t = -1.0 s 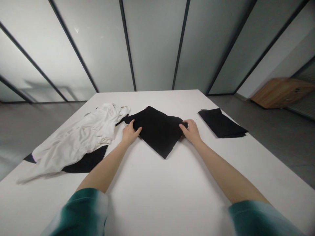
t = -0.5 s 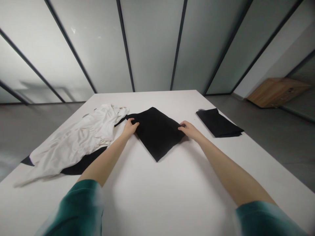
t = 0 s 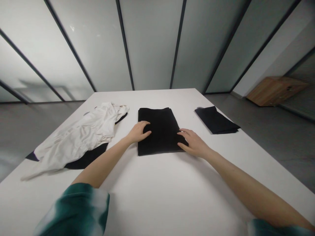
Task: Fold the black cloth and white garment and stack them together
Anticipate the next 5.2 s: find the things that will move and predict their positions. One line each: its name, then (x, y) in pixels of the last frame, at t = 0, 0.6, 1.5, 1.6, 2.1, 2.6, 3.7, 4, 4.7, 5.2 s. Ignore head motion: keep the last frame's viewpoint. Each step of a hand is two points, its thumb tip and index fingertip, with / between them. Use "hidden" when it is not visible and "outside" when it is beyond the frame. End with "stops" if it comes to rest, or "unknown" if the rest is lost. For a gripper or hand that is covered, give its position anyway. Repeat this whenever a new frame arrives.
left hand: (151, 131)/(151, 123) (151, 155)/(150, 141) (146, 140)/(145, 135) (146, 139)/(144, 137) (142, 134)/(140, 139) (142, 134)/(139, 139) (139, 142)/(148, 133) (143, 131)/(145, 128) (143, 126)/(139, 118) (151, 130)/(147, 124)
right hand: (179, 143)/(176, 135) (172, 151)/(169, 137) (176, 140)/(174, 135) (176, 141)/(174, 134) (180, 142)/(176, 129) (180, 139)/(171, 132) (180, 142)/(172, 134) unknown

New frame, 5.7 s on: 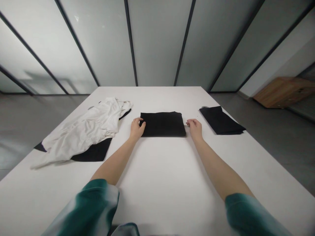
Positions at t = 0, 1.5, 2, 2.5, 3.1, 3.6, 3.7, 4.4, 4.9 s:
black cloth: (163, 125) (161, 125) (162, 124) (162, 127) (244, 101) (226, 118) (227, 117) (224, 118) (220, 118)
left hand: (143, 122)/(143, 120) (138, 120)/(138, 120) stops
right hand: (188, 120)/(186, 122) (176, 126)/(177, 125) (177, 120)/(173, 120) (173, 127)/(171, 127) (254, 100)/(249, 97) (233, 122)/(239, 124) (232, 125)/(238, 126) (233, 126)/(236, 123) (232, 122)/(238, 117)

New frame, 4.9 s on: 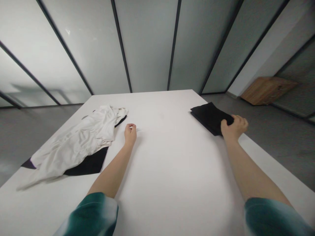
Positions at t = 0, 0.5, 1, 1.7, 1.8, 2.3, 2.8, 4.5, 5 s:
black cloth: (213, 117) (219, 116) stops
white garment: (86, 135) (86, 135) (86, 135) (86, 135) (86, 135) (86, 135) (86, 135) (88, 136) (136, 142)
left hand: (134, 125)/(134, 126) (134, 126)/(135, 126) (138, 128)/(138, 129) (141, 133)/(142, 130) (141, 133)/(142, 130) (141, 133)/(142, 130) (141, 133)/(142, 130) (123, 119)/(120, 118) (177, 142)/(177, 145)
right hand: (224, 121)/(229, 116) (205, 122)/(210, 116) (182, 122)/(181, 118) (174, 131)/(172, 128) (174, 131)/(172, 128) (174, 131)/(172, 128) (174, 131)/(172, 128) (174, 130)/(172, 128) (173, 131)/(171, 122)

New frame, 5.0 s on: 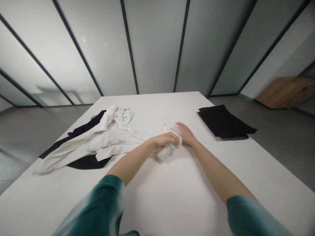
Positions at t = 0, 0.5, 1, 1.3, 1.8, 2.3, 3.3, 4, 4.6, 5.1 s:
white garment: (135, 142) (144, 138) (150, 138) (149, 140) (151, 142) (182, 124) (184, 127) (185, 126) (177, 129) (167, 128)
left hand: (176, 145)/(176, 147) (150, 126)/(144, 126) (147, 126)/(149, 126) (151, 131)/(153, 131) (162, 135)/(161, 132) (155, 133)/(153, 128) (157, 136)/(157, 127) (159, 138)/(158, 124) (160, 135)/(156, 135) (148, 124)/(148, 125)
right hand: (175, 133)/(174, 125) (186, 121)/(185, 123) (199, 119)/(195, 121) (194, 121)/(194, 120) (171, 134)/(172, 135) (199, 122)/(209, 116) (192, 122)/(193, 118) (172, 131)/(171, 135) (185, 123)/(183, 124) (182, 129)/(178, 124)

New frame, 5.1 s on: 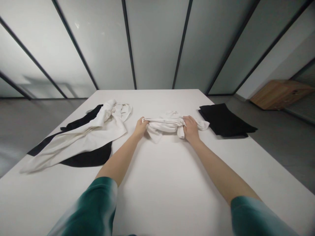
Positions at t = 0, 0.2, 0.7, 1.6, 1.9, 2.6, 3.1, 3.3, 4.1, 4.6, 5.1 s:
white garment: (169, 125) (167, 128) (168, 128) (167, 126) (166, 126) (165, 120) (164, 91) (152, 106) (155, 123) (165, 119) (164, 123)
left hand: (148, 120)/(148, 122) (156, 129)/(152, 123) (154, 133)/(156, 128) (153, 131)/(147, 126) (149, 123)/(147, 120) (130, 113)/(134, 110) (133, 69)/(136, 66) (143, 91)/(138, 81) (147, 126)/(150, 124) (160, 136)/(159, 133) (152, 124)/(152, 120)
right hand: (184, 126)/(180, 121) (183, 125)/(179, 121) (178, 129)/(174, 128) (179, 127)/(176, 126) (188, 120)/(184, 118) (199, 110)/(195, 109) (203, 73)/(202, 68) (178, 87)/(182, 75) (184, 120)/(182, 120) (167, 131)/(167, 129) (170, 130)/(170, 133)

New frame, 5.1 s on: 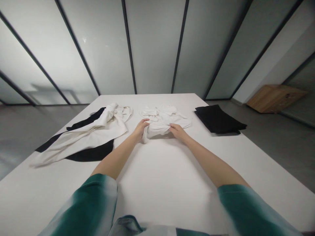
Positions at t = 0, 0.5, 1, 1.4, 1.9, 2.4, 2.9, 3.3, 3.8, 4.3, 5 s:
white garment: (162, 123) (168, 135) (163, 135) (153, 127) (159, 132) (158, 130) (156, 127) (158, 127) (159, 127) (160, 126) (165, 124)
left hand: (151, 124)/(151, 120) (153, 129)/(154, 130) (154, 132)/(152, 129) (142, 128)/(142, 123) (154, 134)/(159, 132) (143, 130)/(147, 126) (144, 125)/(143, 125) (147, 131)/(148, 126) (150, 135)/(151, 126) (146, 128)/(146, 128) (151, 123)/(148, 126)
right hand: (168, 129)/(168, 132) (187, 112)/(188, 117) (174, 126)/(172, 126) (171, 132)/(170, 131) (169, 132)/(167, 131) (175, 119)/(176, 121) (172, 128)/(171, 129) (182, 126)/(182, 124) (176, 128)/(177, 130) (177, 126)/(177, 127) (185, 115)/(185, 118)

